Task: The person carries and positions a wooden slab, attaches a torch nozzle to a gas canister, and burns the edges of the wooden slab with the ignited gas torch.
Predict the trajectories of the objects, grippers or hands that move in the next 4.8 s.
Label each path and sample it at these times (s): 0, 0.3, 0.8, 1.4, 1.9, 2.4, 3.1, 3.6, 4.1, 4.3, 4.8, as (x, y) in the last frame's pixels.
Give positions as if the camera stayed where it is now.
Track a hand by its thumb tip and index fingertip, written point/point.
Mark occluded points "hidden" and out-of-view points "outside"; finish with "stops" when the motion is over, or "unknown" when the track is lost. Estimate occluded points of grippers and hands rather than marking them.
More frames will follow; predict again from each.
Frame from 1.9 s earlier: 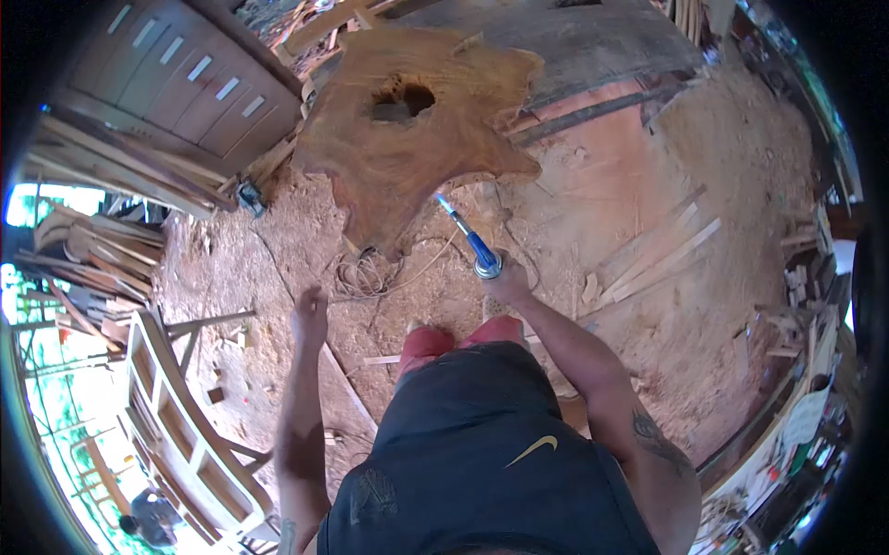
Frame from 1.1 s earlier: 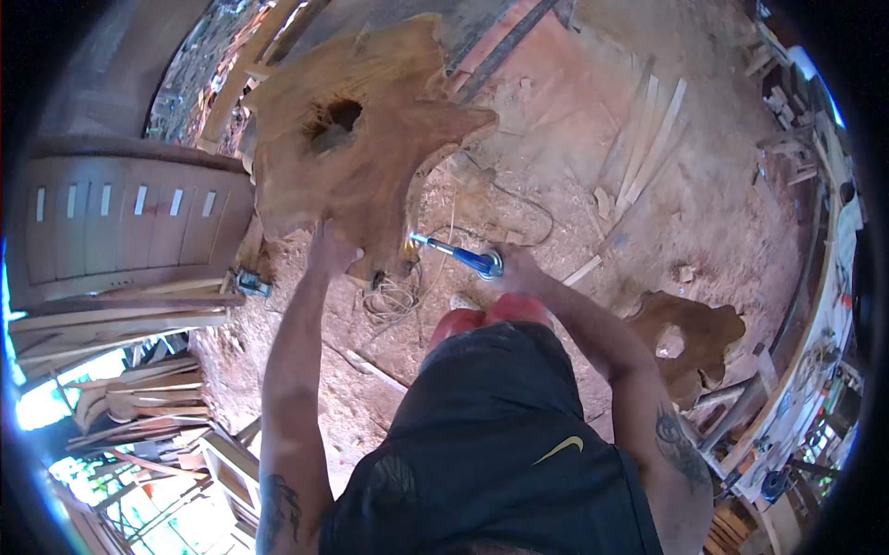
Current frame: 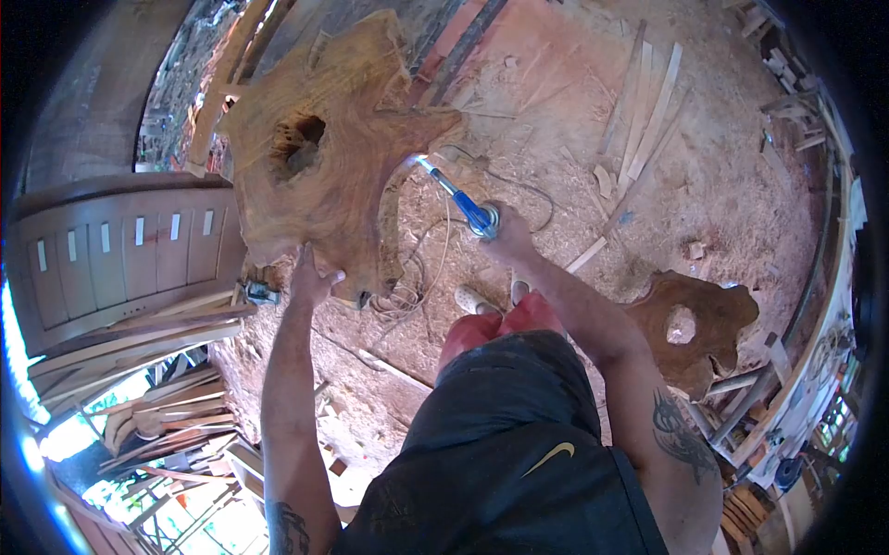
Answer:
gas torch with blue nozzle and canister: (469, 210) (458, 217) (447, 246) (451, 275) (451, 227) (466, 207) (455, 235) (452, 258) (453, 280) (454, 277) (452, 259)
right hand: (480, 233)/(485, 209) (471, 238)/(476, 211) (466, 262)/(462, 240) (471, 287)/(463, 267) (470, 243)/(468, 221) (476, 227)/(482, 203) (473, 252)/(472, 228) (474, 272)/(466, 248) (477, 291)/(468, 269) (477, 288)/(470, 268) (478, 272)/(470, 251)

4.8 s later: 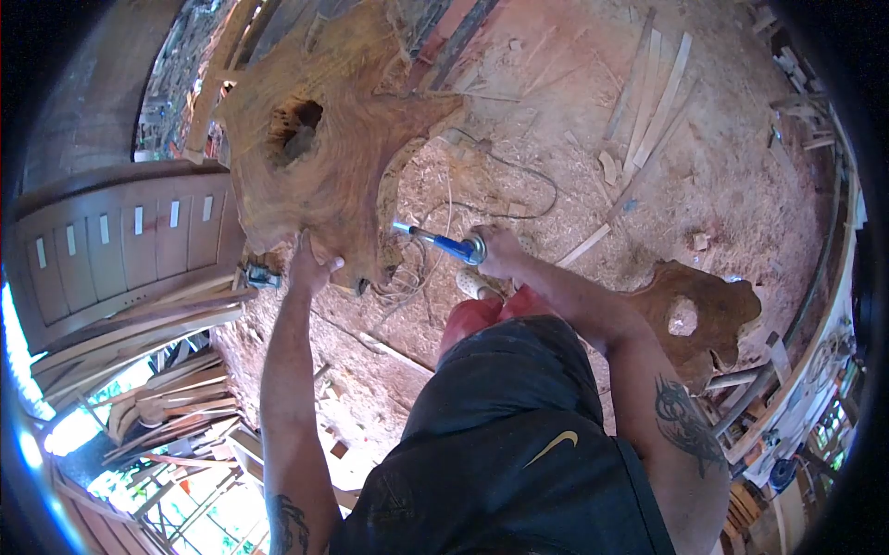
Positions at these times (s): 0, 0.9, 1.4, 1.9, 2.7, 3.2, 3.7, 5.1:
gas torch with blue nozzle and canister: (453, 246) (457, 218) (463, 207) (472, 198) (490, 186) (493, 186) (482, 194) (453, 247)
right hand: (479, 259)/(471, 238) (478, 239)/(477, 211) (479, 228)/(484, 203) (486, 221)/(492, 197) (500, 215)/(509, 188) (504, 211)/(513, 188) (494, 218)/(500, 195) (474, 263)/(469, 241)

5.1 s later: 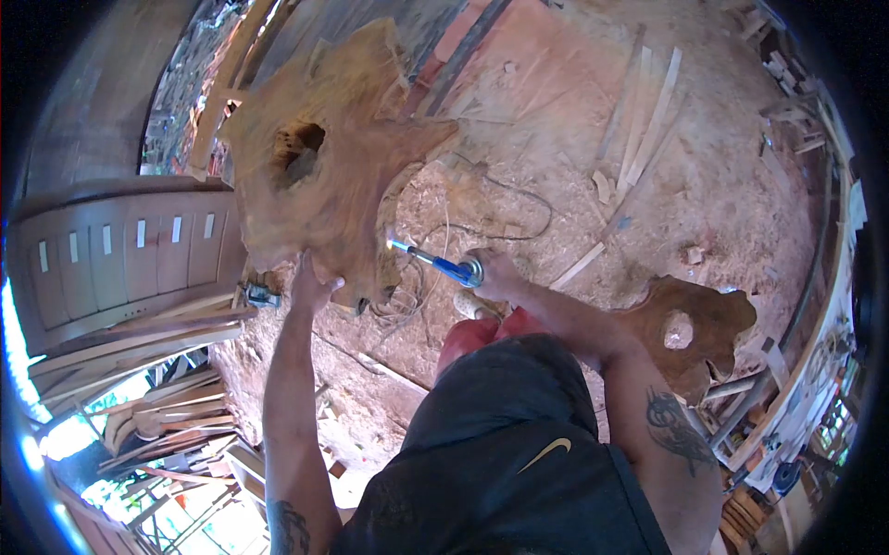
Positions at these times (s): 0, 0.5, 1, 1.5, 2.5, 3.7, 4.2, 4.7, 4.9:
gas torch with blue nozzle and canister: (450, 268) (448, 288) (443, 273) (440, 257) (440, 238) (452, 219) (457, 216) (450, 224) (447, 225)
right hand: (470, 283)/(465, 262) (473, 297)/(465, 272) (465, 284)/(456, 265) (465, 271)/(455, 248) (457, 254)/(454, 233) (467, 241)/(469, 214) (469, 238)/(474, 210) (463, 241)/(466, 214) (460, 242)/(464, 217)

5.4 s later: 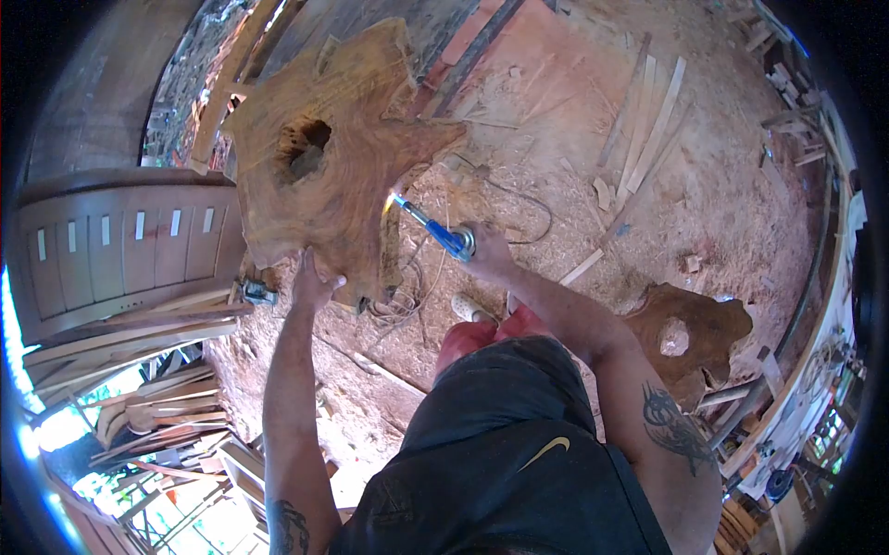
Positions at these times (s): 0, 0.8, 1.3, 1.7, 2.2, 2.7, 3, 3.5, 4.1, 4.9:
gas torch with blue nozzle and canister: (444, 236) (439, 257) (438, 271) (440, 285) (445, 295) (448, 291) (442, 292) (448, 281) (449, 261) (458, 236)
right hand: (460, 254)/(463, 227) (457, 273)/(456, 244) (460, 286)/(453, 262) (464, 296)/(454, 275) (470, 303)/(460, 282) (475, 303)/(464, 283) (468, 303)/(457, 279) (471, 295)/(464, 273) (468, 275)/(466, 254) (475, 258)/(477, 230)

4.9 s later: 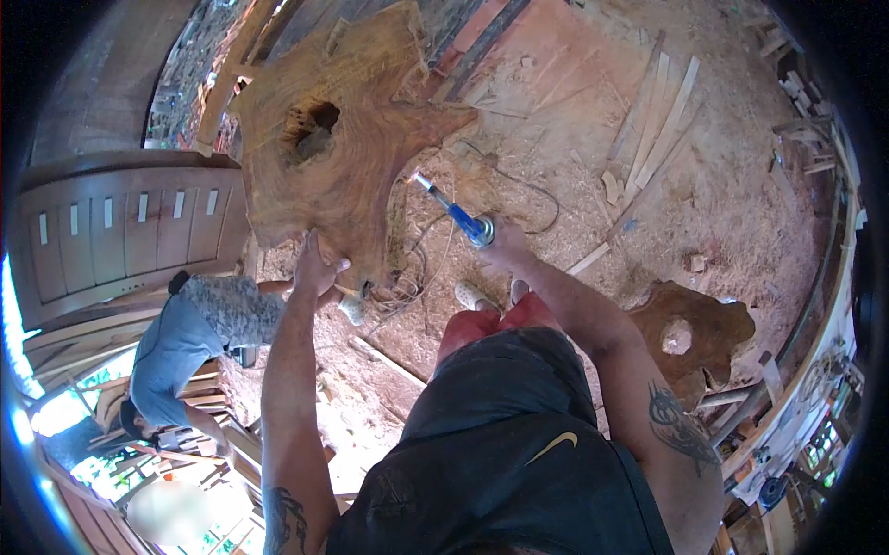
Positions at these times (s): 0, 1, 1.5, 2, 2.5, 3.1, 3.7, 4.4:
gas torch with blue nozzle and canister: (465, 222) (458, 228) (454, 249) (452, 266) (452, 237) (459, 220) (471, 211) (454, 227)
right hand: (482, 245)/(485, 218) (477, 248)/(478, 225) (474, 264)/(469, 247) (476, 278)/(468, 257) (473, 255)/(469, 231) (474, 240)/(476, 217) (482, 231)/(489, 206) (469, 241)/(473, 220)

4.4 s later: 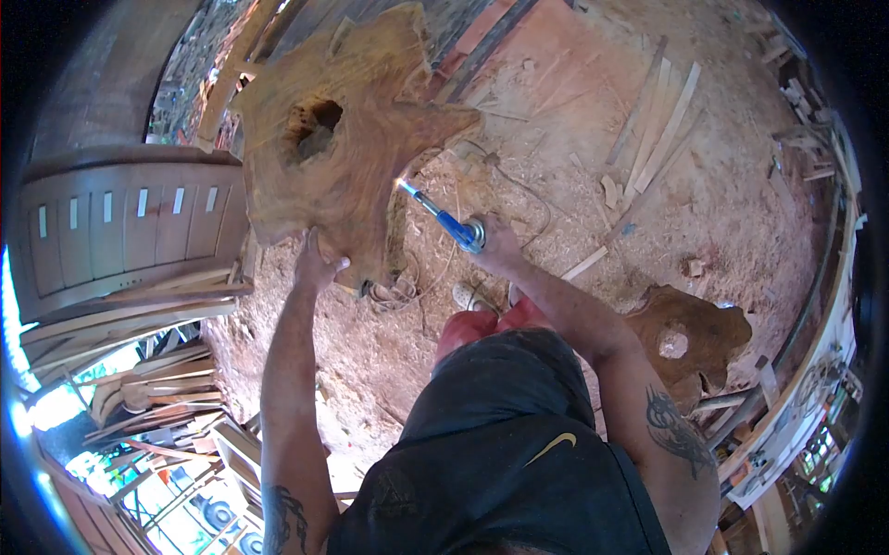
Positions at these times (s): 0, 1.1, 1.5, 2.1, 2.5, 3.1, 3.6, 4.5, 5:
gas torch with blue nozzle and canister: (454, 228) (446, 266) (449, 267) (450, 244) (447, 239) (462, 215) (475, 207) (486, 203) (503, 194)
right hand: (468, 242)/(473, 221) (467, 281)/(460, 260) (470, 280)/(463, 261) (469, 260)/(465, 238) (467, 259)/(462, 232) (471, 235)/(481, 209) (485, 233)/(494, 206) (492, 223)/(502, 203) (508, 221)/(520, 196)

